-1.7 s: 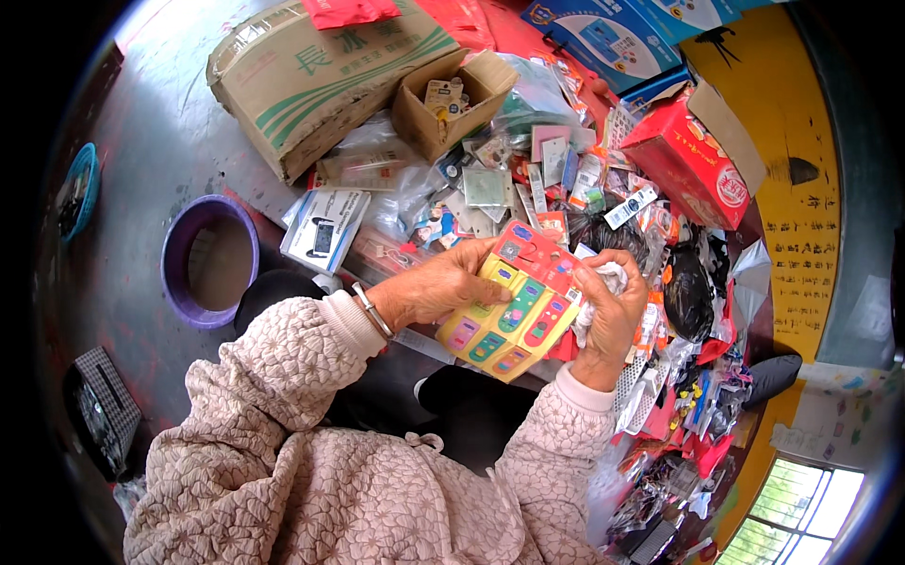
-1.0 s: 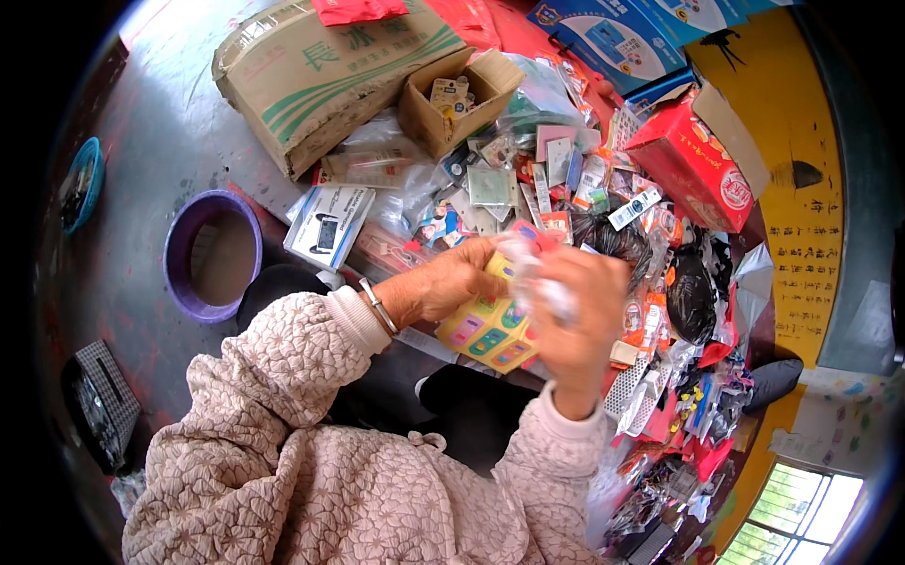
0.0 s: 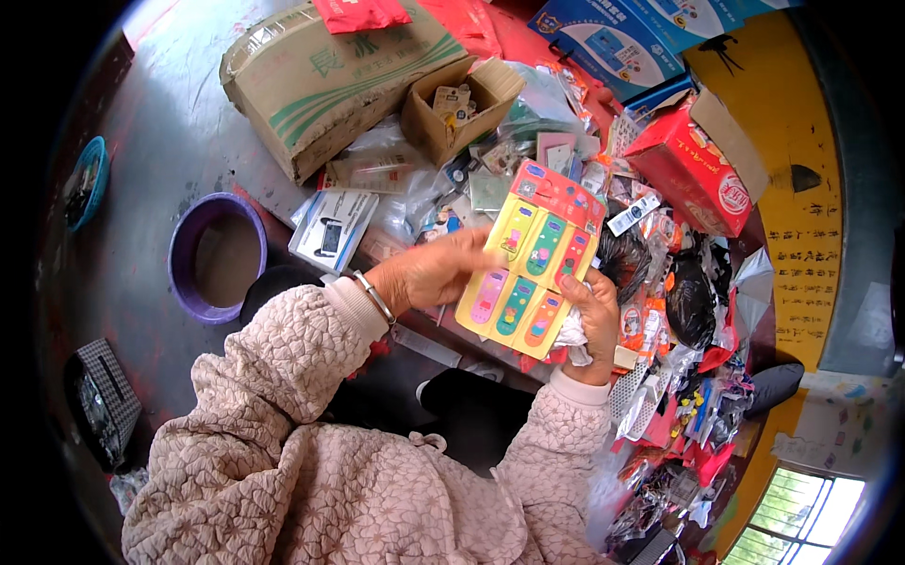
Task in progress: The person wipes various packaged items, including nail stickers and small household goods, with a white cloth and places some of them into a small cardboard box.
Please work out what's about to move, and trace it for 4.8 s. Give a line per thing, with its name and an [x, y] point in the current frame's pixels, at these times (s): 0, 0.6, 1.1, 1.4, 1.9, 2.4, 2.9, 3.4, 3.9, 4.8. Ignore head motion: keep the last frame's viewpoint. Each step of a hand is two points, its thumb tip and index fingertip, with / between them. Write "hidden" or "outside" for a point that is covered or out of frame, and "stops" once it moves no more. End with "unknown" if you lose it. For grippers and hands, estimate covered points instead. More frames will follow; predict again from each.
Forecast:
yellow and red cartoon sticker pack: [532, 260] [531, 259] [529, 269] [539, 275] [541, 233] [521, 230] [514, 217] [527, 226] [564, 260] [502, 219]
white cloth: [573, 333] [618, 315] [522, 268] [615, 263] [482, 270] [627, 292] [508, 279] [567, 274] [518, 282] [542, 247]
left hand: [506, 260]/[528, 243] [512, 282]/[532, 253] [497, 288]/[520, 260] [496, 287]/[521, 263] [480, 208]/[523, 232] [474, 198]/[521, 216] [470, 186]/[524, 209] [480, 199]/[529, 224] [490, 246]/[514, 260] [440, 185]/[465, 189]
right hand: [567, 278]/[555, 258] [648, 289]/[646, 277] [525, 279]/[526, 252] [624, 262]/[631, 248] [460, 284]/[471, 266] [624, 285]/[634, 282] [484, 297]/[497, 281] [551, 284]/[562, 273] [524, 286]/[536, 273] [567, 230]/[538, 240]

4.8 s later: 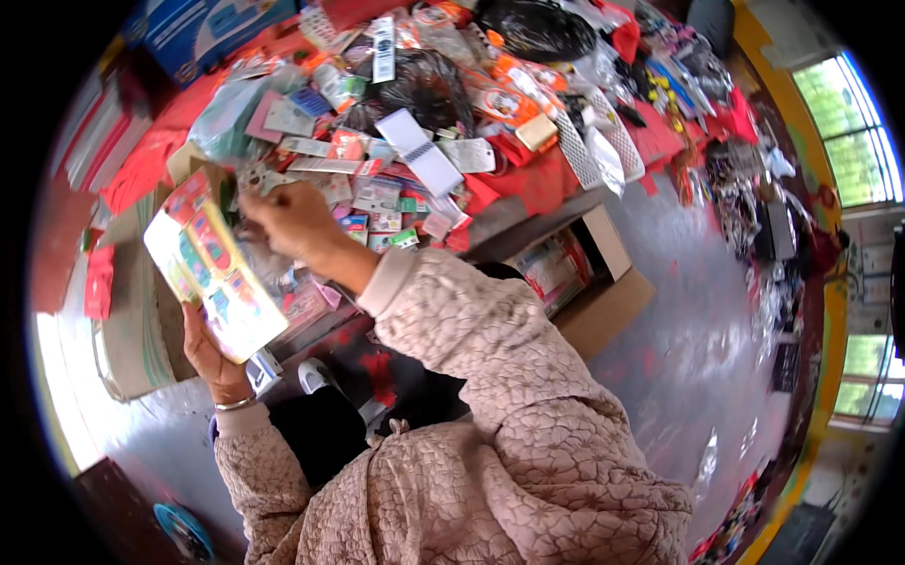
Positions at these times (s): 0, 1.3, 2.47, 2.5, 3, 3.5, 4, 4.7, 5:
yellow and red cartoon sticker pack: [212, 268] [244, 269] [221, 340] [221, 345] [233, 370] stops
white cloth: [260, 226] hidden [274, 319] [271, 324] [303, 261] [344, 195] [380, 182] [422, 170] [437, 166]
pale green flat packet: [276, 200] [276, 200] [276, 200] [276, 200] [276, 200] [276, 200] [276, 200] [346, 144] [377, 146]
left hand: [187, 304]/[204, 275] [234, 288]/[242, 269] [396, 412]/[390, 408] [396, 407]/[391, 404] [375, 409]/[378, 407] [382, 395]/[374, 399] [381, 376]/[370, 375] stops
right hand: [246, 199]/[258, 224] [253, 270]/[257, 261] [235, 312]/[243, 315] [235, 319]/[244, 321] [238, 343]/[263, 323] [323, 189]/[323, 188] [272, 244]/[260, 202] [375, 130]/[381, 128] [407, 138]/[411, 139]

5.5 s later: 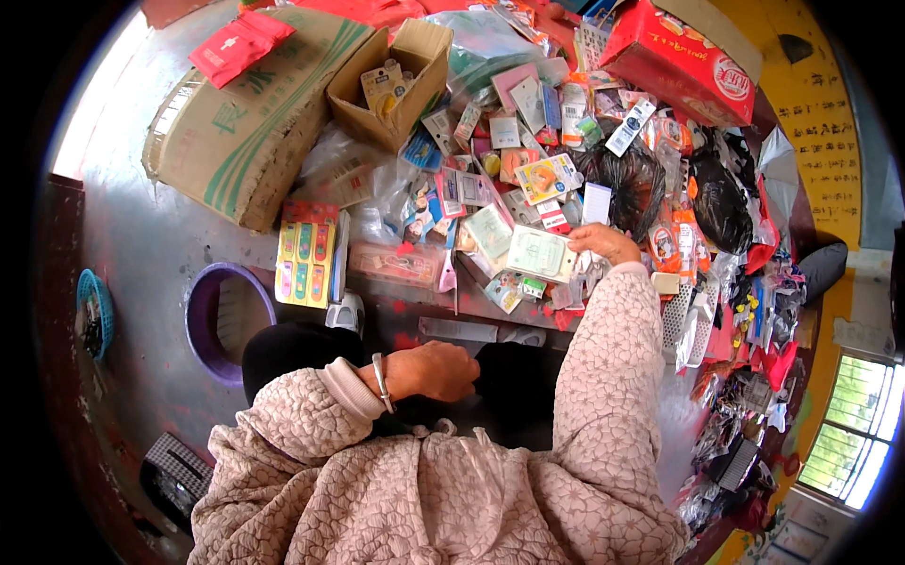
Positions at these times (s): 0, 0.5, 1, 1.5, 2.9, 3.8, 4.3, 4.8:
white cloth: [583, 274] [538, 250] [551, 219] [558, 216] [565, 201] [429, 230] [529, 273] [526, 300]
pale green flat packet: [540, 253] [477, 241] [411, 235] stops
blister pack with orange item: [547, 178] [547, 178] [546, 176] [556, 183] [462, 283] [419, 270] [417, 236] [464, 241]
left hand: [472, 393]/[452, 380] [473, 393]/[456, 383] [467, 390]/[455, 381] [473, 386]/[462, 374] [452, 226]/[483, 243] [412, 194]/[470, 216] [386, 171]/[430, 163] [410, 178]/[442, 172]
right hand: [570, 245]/[564, 246] [517, 228]/[512, 231] [548, 179]/[569, 192] [565, 195]/[567, 196] [579, 179]/[569, 184] [434, 242]/[434, 232] [514, 263]/[516, 256] [490, 229]/[480, 230]

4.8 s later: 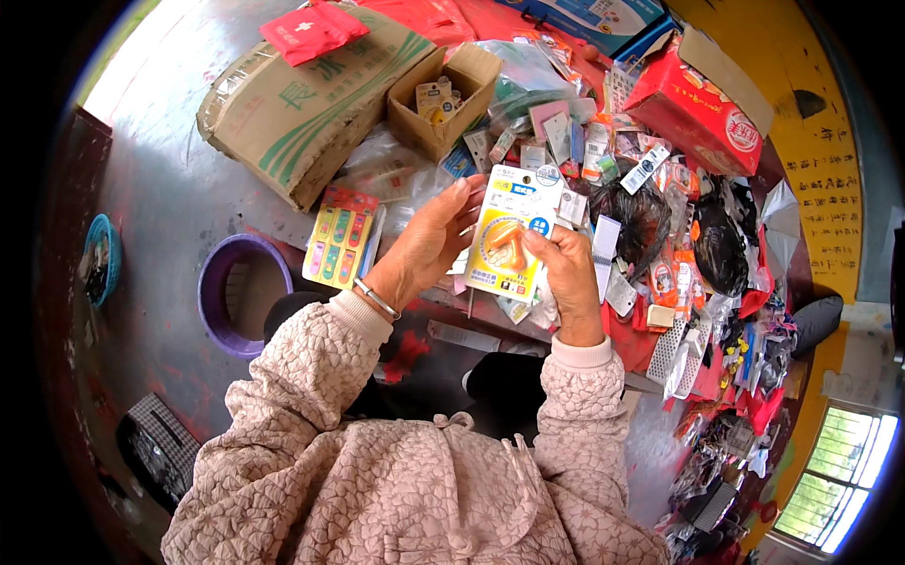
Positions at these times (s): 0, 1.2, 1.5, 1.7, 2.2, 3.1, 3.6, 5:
white cloth: [544, 299] [557, 206] [498, 198] [491, 231] [593, 232] [555, 284] [542, 294] [467, 277]
blister pack with orange item: [512, 234] [492, 259] [481, 276] [465, 268] [492, 273] [474, 220] [474, 222] [474, 207]
left hand: [464, 182]/[486, 184] [473, 208]/[517, 232] [474, 212]/[512, 237] [477, 208]/[503, 230] [486, 226]/[512, 237] [448, 180]/[481, 190] [450, 186]/[483, 195] [460, 187]/[493, 194]
right hand: [523, 236]/[512, 236] [562, 193]/[569, 197] [506, 206]/[516, 206] [467, 248]/[475, 245] [594, 224]/[600, 226] [559, 242]/[565, 247] [518, 277]/[538, 225] [480, 255]/[477, 236]

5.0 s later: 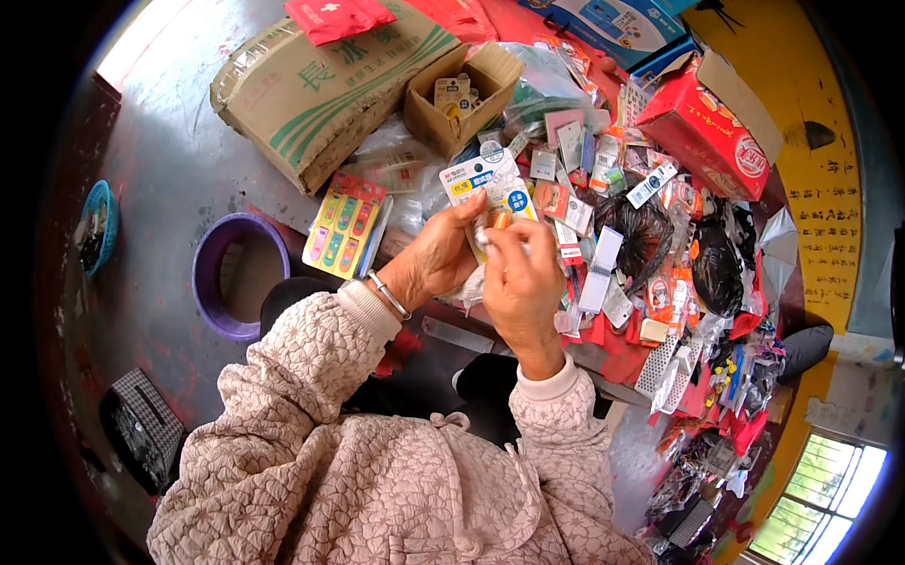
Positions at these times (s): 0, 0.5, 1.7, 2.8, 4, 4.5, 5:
white cloth: [478, 275] [505, 281] [547, 297] [524, 302] [501, 297] [495, 301] [504, 301]
blister pack with orange item: [491, 206] [503, 270] [569, 222] [538, 218] [494, 221] [494, 218] [518, 220]
small open cardboard box: [460, 99] [460, 99] [464, 99] [445, 111] [442, 112] [442, 112] [453, 111]
large cardboard box with green print: [325, 89] [325, 89] [325, 89] [325, 89] [304, 63] [324, 70] [324, 70]
left hand: [479, 185]/[511, 195] [517, 277]/[534, 266] [426, 95]/[398, 122] [440, 146]/[437, 145] [279, 112]/[290, 75] [339, 122]/[324, 77] [425, 126]/[426, 116]
right hand: [493, 255]/[492, 235] [538, 237]/[535, 221] [572, 238]/[563, 264] [546, 237]/[537, 253] [509, 235]/[501, 243] [509, 238]/[504, 258] [521, 243]/[518, 264]

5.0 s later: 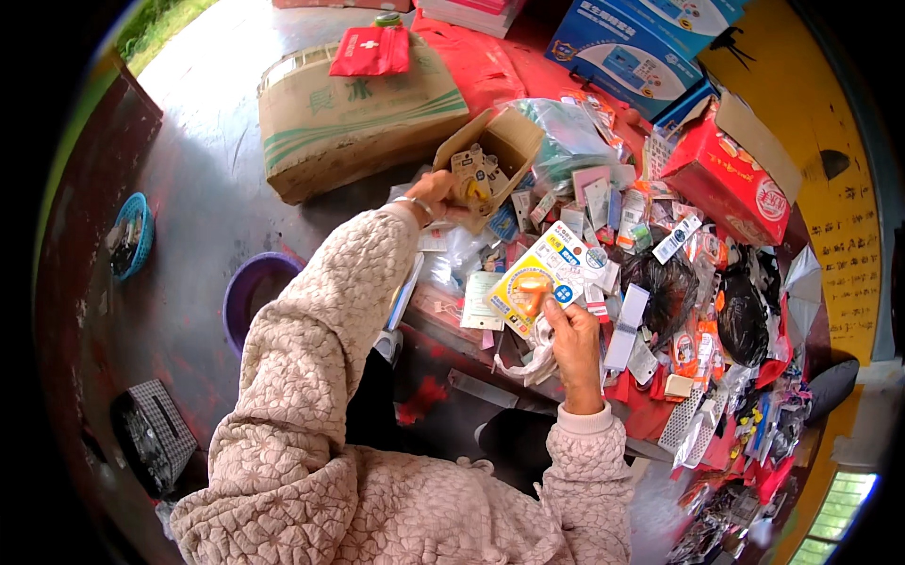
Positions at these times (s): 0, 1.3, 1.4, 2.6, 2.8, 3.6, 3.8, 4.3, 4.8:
white cloth: [529, 359] [561, 362] [563, 360] [635, 308] [637, 313] [546, 339] [564, 327] [592, 380] [568, 390]
blister pack with orange item: [544, 280] [554, 322] [558, 315] [532, 316] [532, 316] hidden hidden hidden hidden
blister pack with yellow item: hidden [520, 297] [520, 297] [601, 271] [594, 279] [522, 318] [535, 316] [527, 206] [454, 171]
small open cardboard box: [484, 169] [540, 300] [537, 297] [540, 308] [535, 307] [543, 306] [544, 300] [525, 185] [450, 163]
left hand: [457, 183]/[458, 173] [498, 337]/[482, 292] [497, 337]/[481, 292] [497, 339]/[497, 296] [486, 351]/[508, 319] [508, 349]/[505, 332] [501, 330]/[498, 294] [451, 211]/[469, 182] [379, 175]/[394, 160]
right hand: [547, 302]/[544, 323] [563, 324]/[558, 330] [566, 319]/[559, 328] [640, 279]/[645, 276] [635, 279]/[635, 275] [540, 308]/[540, 300] [564, 289]/[569, 261] [620, 336]/[620, 329] [575, 353]/[580, 345]

